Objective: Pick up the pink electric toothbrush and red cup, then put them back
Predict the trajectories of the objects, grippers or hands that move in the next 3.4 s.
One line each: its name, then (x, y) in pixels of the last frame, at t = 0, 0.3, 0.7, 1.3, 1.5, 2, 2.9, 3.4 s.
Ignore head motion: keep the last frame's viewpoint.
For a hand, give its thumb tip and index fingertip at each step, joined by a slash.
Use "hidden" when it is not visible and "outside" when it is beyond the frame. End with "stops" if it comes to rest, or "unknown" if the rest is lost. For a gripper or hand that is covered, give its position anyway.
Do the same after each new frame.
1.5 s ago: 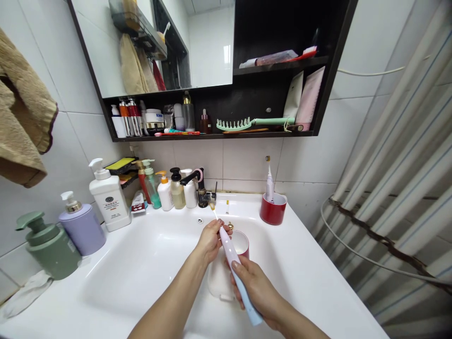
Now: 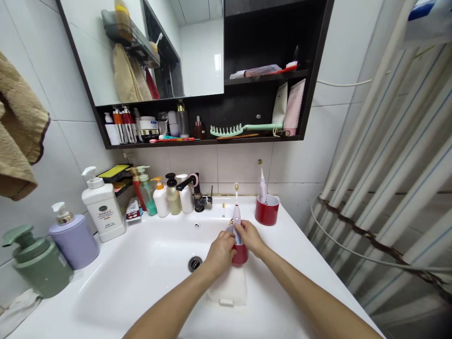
pink and blue electric toothbrush: (237, 224) (242, 191) stops
red cup: (239, 251) (242, 215) (243, 209) (240, 207) stops
pink electric toothbrush with cartoon print: (263, 188) (263, 188) (263, 188) (263, 188) (263, 188) (263, 188) (245, 237) (208, 232)
red cup: (267, 210) (267, 210) (267, 210) (266, 211) (266, 211) (265, 212) (242, 267) (231, 259)
white brush head with yellowish bristles: (237, 191) (242, 168) stops
white brush head with dark bristles: (261, 166) (261, 166) (261, 166) (261, 166) (261, 166) (261, 166) (245, 199) (186, 190)
left hand: (233, 250)/(238, 248) (238, 216)/(242, 214) (238, 207)/(242, 203) (248, 191)/(226, 167) (230, 181)/(237, 184) (227, 197)/(240, 220) (249, 232)/(248, 226) (205, 213)/(201, 212)
right hand: (235, 222)/(233, 225) (239, 194)/(238, 196) (239, 187)/(238, 186) (250, 193)/(260, 169) (261, 190)/(256, 182) (262, 196)/(265, 203) (242, 267)/(241, 266) (233, 265)/(233, 263)

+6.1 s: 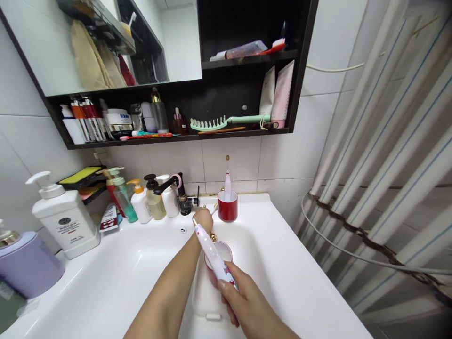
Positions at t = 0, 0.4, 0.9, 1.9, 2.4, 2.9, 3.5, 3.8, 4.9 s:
pink and blue electric toothbrush: (227, 187) (227, 187) (227, 187) (227, 187) (227, 187) (227, 187) (227, 187) (227, 187) (223, 231)
red cup: (227, 206) (227, 206) (227, 206) (227, 206) (227, 206) (227, 206) (227, 206) (227, 206) (224, 260)
pink electric toothbrush with cartoon print: (215, 261) (205, 277) (206, 276) (210, 274) (209, 278) (220, 228) (237, 237) (262, 197) (261, 192)
red cup: (219, 261) (219, 261) (219, 261) (219, 261) (219, 261) (220, 278) (243, 270) (265, 225) (260, 215)
white brush head with yellowish bristles: (227, 163) (227, 163) (227, 163) (227, 163) (227, 163) (227, 163) (227, 163) (227, 163) (225, 194)
white brush head with yellowish bristles: (214, 210) (180, 215) (181, 216) (187, 220) (187, 219) (223, 182) (236, 196) (263, 167) (263, 165)
left hand: (211, 215)/(211, 217) (186, 224)/(188, 223) (187, 226)/(188, 223) (197, 231)/(198, 231) (201, 231)/(202, 232) (214, 271)/(219, 263) (236, 269)/(240, 272) (261, 223)/(265, 224) (220, 265)/(218, 259)
right hand: (218, 278)/(213, 275) (210, 295)/(208, 295) (210, 288)/(209, 298) (211, 289)/(211, 284) (211, 287)/(210, 293) (215, 227)/(216, 221) (233, 230)/(233, 238) (257, 196)/(256, 201) (220, 236)/(220, 231)

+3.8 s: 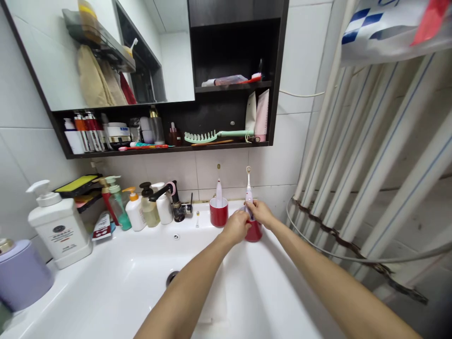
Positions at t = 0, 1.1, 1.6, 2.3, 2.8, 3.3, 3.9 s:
pink and blue electric toothbrush: (219, 194) (214, 235) (208, 247) (206, 280) (206, 286) stops
red cup: (219, 212) (216, 263) (213, 276) (211, 266) stops
red cup: (253, 229) (250, 217) stops
white brush head with yellowish bristles: (218, 171) (216, 200) (206, 208) (177, 226) (177, 229) stops
left hand: (248, 226)/(251, 227) (211, 267)/(210, 261) (206, 274)/(203, 263) (188, 235)/(191, 238) (186, 237)/(189, 240) stops
right hand: (245, 202)/(245, 206) (211, 239)/(211, 235) (204, 244)/(204, 243) (201, 278)/(198, 283) (199, 280)/(199, 288) (198, 280)/(199, 292) (198, 281)/(200, 292)

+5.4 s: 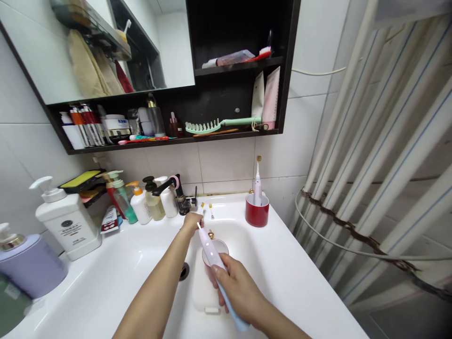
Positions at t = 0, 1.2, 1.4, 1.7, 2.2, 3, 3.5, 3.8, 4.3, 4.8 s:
pink and blue electric toothbrush: (218, 270) (210, 287) (210, 288) (211, 287) (211, 286) (212, 282) (209, 284) (209, 235) (215, 238) (227, 189)
red cup: (216, 257) (216, 257) (216, 257) (216, 257) (216, 257) (216, 257) (216, 257) (216, 257) (220, 268) (230, 213)
white brush head with dark bristles: (211, 210) (191, 216) (190, 216) (192, 217) (194, 217) (197, 215) (197, 214) (218, 178) (213, 201) (226, 166)
left hand: (203, 216)/(202, 216) (193, 227)/(195, 235) (192, 227)/(195, 235) (194, 228)/(198, 236) (196, 228)/(201, 237) (199, 230)/(204, 235) (199, 227)/(203, 234) (200, 241)/(203, 238) (214, 269)/(217, 265) (227, 212)/(228, 210)
right hand: (213, 266)/(210, 269) (202, 276)/(204, 286) (203, 276)/(203, 285) (204, 277)/(203, 282) (205, 275)/(204, 283) (206, 272)/(204, 279) (205, 272)/(204, 284) (206, 233)/(206, 234) (212, 236)/(213, 243) (224, 192)/(225, 193)

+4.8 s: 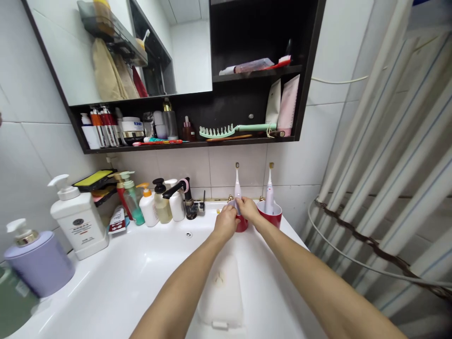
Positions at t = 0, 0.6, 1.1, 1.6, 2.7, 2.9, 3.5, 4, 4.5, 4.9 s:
pink electric toothbrush with cartoon print: (269, 198) (269, 198) (269, 198) (269, 198) (201, 248) (198, 266) (208, 294) (207, 302) (205, 305) (206, 299)
red cup: (270, 216) (270, 216) (270, 216) (266, 227) (226, 284) (226, 282) (226, 275) stops
white brush head with yellowish bristles: (270, 170) (270, 170) (270, 170) (270, 170) (181, 197) (174, 209) (181, 238) (180, 242) (178, 243) (177, 244)
left hand: (238, 220)/(239, 218) (231, 211)/(232, 198) (240, 212)/(217, 182) (225, 204)/(243, 234) (195, 226)/(195, 222) (187, 236)/(188, 232) (192, 255)/(195, 254) (188, 256)/(191, 256) stops
right hand: (235, 198)/(235, 199) (241, 193)/(242, 186) (245, 213)/(258, 179) (267, 203)/(267, 219) (227, 291)/(228, 292) (226, 289)/(226, 286) (214, 318)/(217, 325) (211, 316)/(216, 333) (211, 318)/(217, 337) (212, 321)/(220, 335)

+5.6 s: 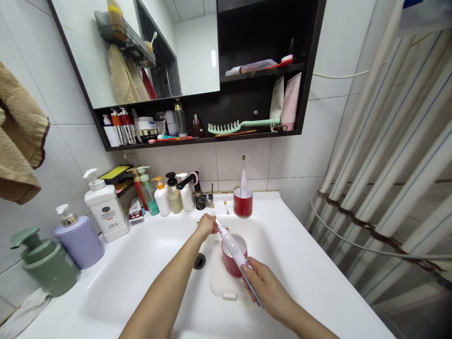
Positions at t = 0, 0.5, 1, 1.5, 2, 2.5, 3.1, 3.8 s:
pink electric toothbrush with cartoon print: (237, 255) (245, 239) (244, 248) (228, 266) (230, 261) (230, 260) (228, 258) (231, 257)
white brush head with yellowish bristles: (226, 206) (226, 206) (220, 204) (200, 218) (207, 214) (207, 213) (206, 212) (209, 210)
white brush head with yellowish bristles: (213, 210) (221, 203) (220, 205) stops
left hand: (217, 217)/(215, 220) (226, 206)/(221, 206) (223, 210)/(221, 210) (208, 224)/(206, 227) (216, 224)/(218, 229) (218, 224)/(219, 229) (213, 220)/(216, 225) (216, 222)/(217, 226)
right hand: (241, 263)/(243, 276) (247, 252)/(246, 265) (246, 259)/(242, 266) (233, 273)/(236, 286) (233, 271)/(234, 281) (234, 270)/(236, 283) (232, 268)/(234, 280) (235, 265)/(235, 276)

